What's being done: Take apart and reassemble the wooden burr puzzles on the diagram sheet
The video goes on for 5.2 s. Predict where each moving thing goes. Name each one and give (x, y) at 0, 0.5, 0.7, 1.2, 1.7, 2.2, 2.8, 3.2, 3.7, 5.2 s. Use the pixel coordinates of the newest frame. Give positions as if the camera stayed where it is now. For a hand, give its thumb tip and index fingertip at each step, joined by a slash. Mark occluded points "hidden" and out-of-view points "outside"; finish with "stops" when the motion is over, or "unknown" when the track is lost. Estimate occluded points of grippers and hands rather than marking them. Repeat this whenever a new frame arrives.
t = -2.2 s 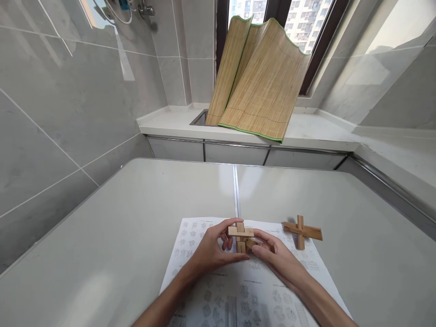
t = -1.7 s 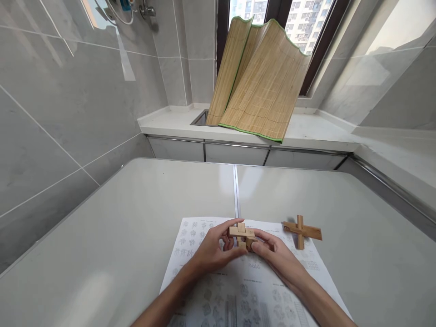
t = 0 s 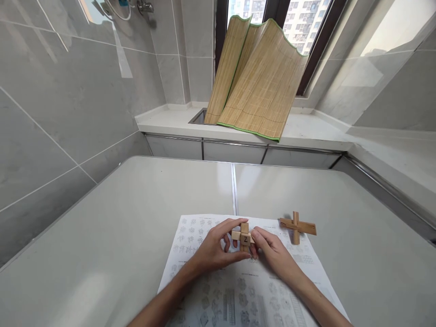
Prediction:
small light wooden burr puzzle: (244, 237) (267, 214) stops
left hand: (252, 258)/(250, 223) (222, 211)/(221, 209) (220, 210)/(220, 211) (222, 211)/(220, 213) (223, 214)/(222, 217) (223, 216)/(223, 219) stops
right hand: (251, 230)/(254, 253) (265, 216)/(263, 221) (271, 214)/(266, 220) (249, 228)/(253, 238) (251, 226)/(254, 237) (251, 226)/(255, 238) (251, 227)/(255, 238) (251, 227)/(255, 238) (252, 227)/(255, 238) (269, 213)/(265, 222)

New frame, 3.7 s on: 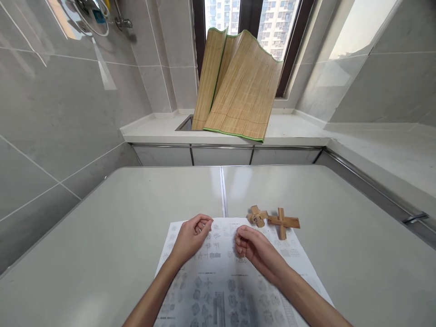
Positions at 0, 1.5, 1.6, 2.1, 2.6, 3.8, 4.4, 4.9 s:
small light wooden burr puzzle: (257, 216) (257, 216) (257, 216) (239, 230) (230, 243) (228, 237) (229, 243) (219, 241)
left hand: (213, 221)/(213, 225) (213, 222)/(214, 226) (214, 222)/(214, 225) (220, 225)/(226, 223) (233, 263)/(241, 240) (231, 245)/(235, 238) (234, 247)/(241, 241) (228, 247)/(227, 244)
right hand: (238, 229)/(243, 240) (256, 214)/(252, 222) (257, 214)/(252, 221) (241, 240)/(251, 263) (233, 252)/(235, 274) (236, 239)/(242, 254) (228, 264)/(228, 225) (233, 265)/(231, 231)

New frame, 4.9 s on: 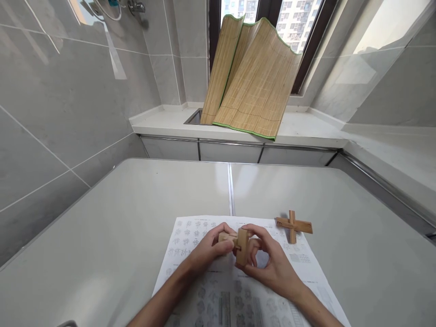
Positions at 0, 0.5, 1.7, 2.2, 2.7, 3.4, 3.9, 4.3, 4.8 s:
small light wooden burr puzzle: (228, 239) (225, 223) (225, 239) (222, 250) (219, 254) (194, 223) (188, 223) (183, 223) (177, 223)
light notched wooden piece: (242, 247) (236, 244) (233, 246) (233, 246) (231, 247) hidden hidden hidden hidden
light notched wooden piece: hidden hidden (247, 236) (244, 251) (239, 248) hidden hidden hidden hidden
left hand: (237, 246)/(235, 242) (232, 232)/(224, 222) (229, 256)/(227, 229) (229, 265)/(230, 235) (245, 270)/(244, 237) (202, 217)/(201, 211) (203, 216)/(205, 213) stops
right hand: (240, 264)/(239, 230) (236, 258)/(237, 232) (255, 223)/(253, 236) (241, 235)/(242, 242) (242, 237)/(240, 238) (244, 239)/(241, 240) (243, 237)/(241, 241) (267, 220)/(266, 224) (288, 213)/(276, 218)

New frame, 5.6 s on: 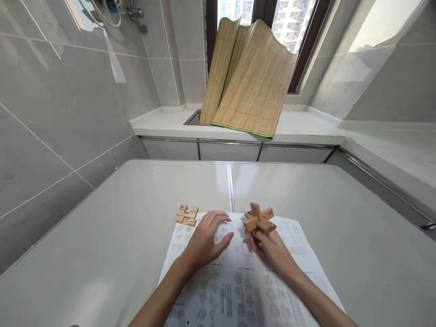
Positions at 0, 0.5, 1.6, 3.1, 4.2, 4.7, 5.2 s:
brown wooden cross puzzle: (260, 221) (245, 236) (235, 227) stops
left hand: (228, 231)/(231, 223) (254, 266)/(246, 221) (243, 253)/(233, 214) (246, 256)/(237, 217) (239, 247)/(234, 216) (243, 249)/(234, 214) (244, 248)/(231, 210)
right hand: (253, 227)/(247, 228) (243, 245)/(240, 247) (248, 232)/(246, 233) (243, 236)/(240, 237) (243, 235)/(240, 237) (243, 231)/(240, 233) (247, 230)/(241, 227)

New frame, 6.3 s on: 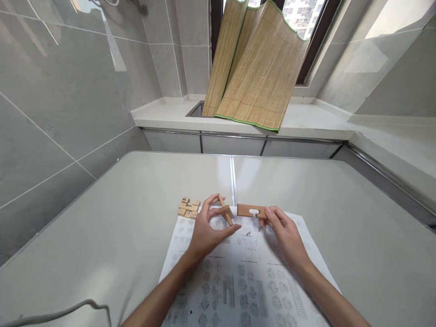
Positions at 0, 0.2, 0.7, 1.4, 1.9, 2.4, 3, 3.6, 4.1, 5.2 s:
brown wooden cross puzzle: (224, 211) (221, 206) (226, 216) (226, 224) (224, 226) (224, 228) (217, 216) (245, 242) (248, 239) (183, 247)
brown notched wooden slat: (251, 212) (248, 218) (243, 222) hidden hidden hidden (245, 221) (245, 221) (248, 222) (187, 236)
brown notched wooden slat: hidden hidden (237, 211) (239, 223) (240, 225) (242, 226) (248, 207) (247, 209) (243, 212) (190, 225)
left hand: (240, 226)/(220, 195) (228, 211)/(217, 191) (218, 206)/(233, 204) (223, 211)/(236, 215) (224, 214)/(235, 221) (223, 212)/(233, 221) (220, 206)/(229, 216) (250, 242)/(249, 248) (253, 241)/(249, 233) (192, 257)/(185, 222)
right hand: (268, 209)/(264, 225) (262, 210)/(261, 225) (255, 215)/(259, 227) (245, 231)/(238, 220) (245, 230)/(239, 223) (249, 227)/(242, 223) (261, 210)/(256, 207) (259, 210)/(253, 206) (258, 211)/(247, 210) (256, 217)/(249, 216)

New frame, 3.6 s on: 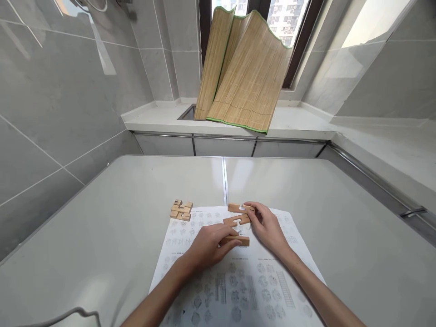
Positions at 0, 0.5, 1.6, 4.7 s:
brown wooden cross puzzle: (236, 241) (239, 238) (176, 250) hidden
brown notched wooden slat: (236, 220) (239, 222) (180, 239) hidden
brown notched wooden slat: (238, 209) (235, 212) (182, 228) (187, 228)
left hand: (241, 240)/(241, 247) (243, 239)/(240, 233) (185, 260)/(178, 225) (201, 241)/(201, 243)
right hand: (250, 210)/(244, 206) (248, 210)/(238, 210) (246, 217)/(241, 216) (352, 296)/(394, 277)

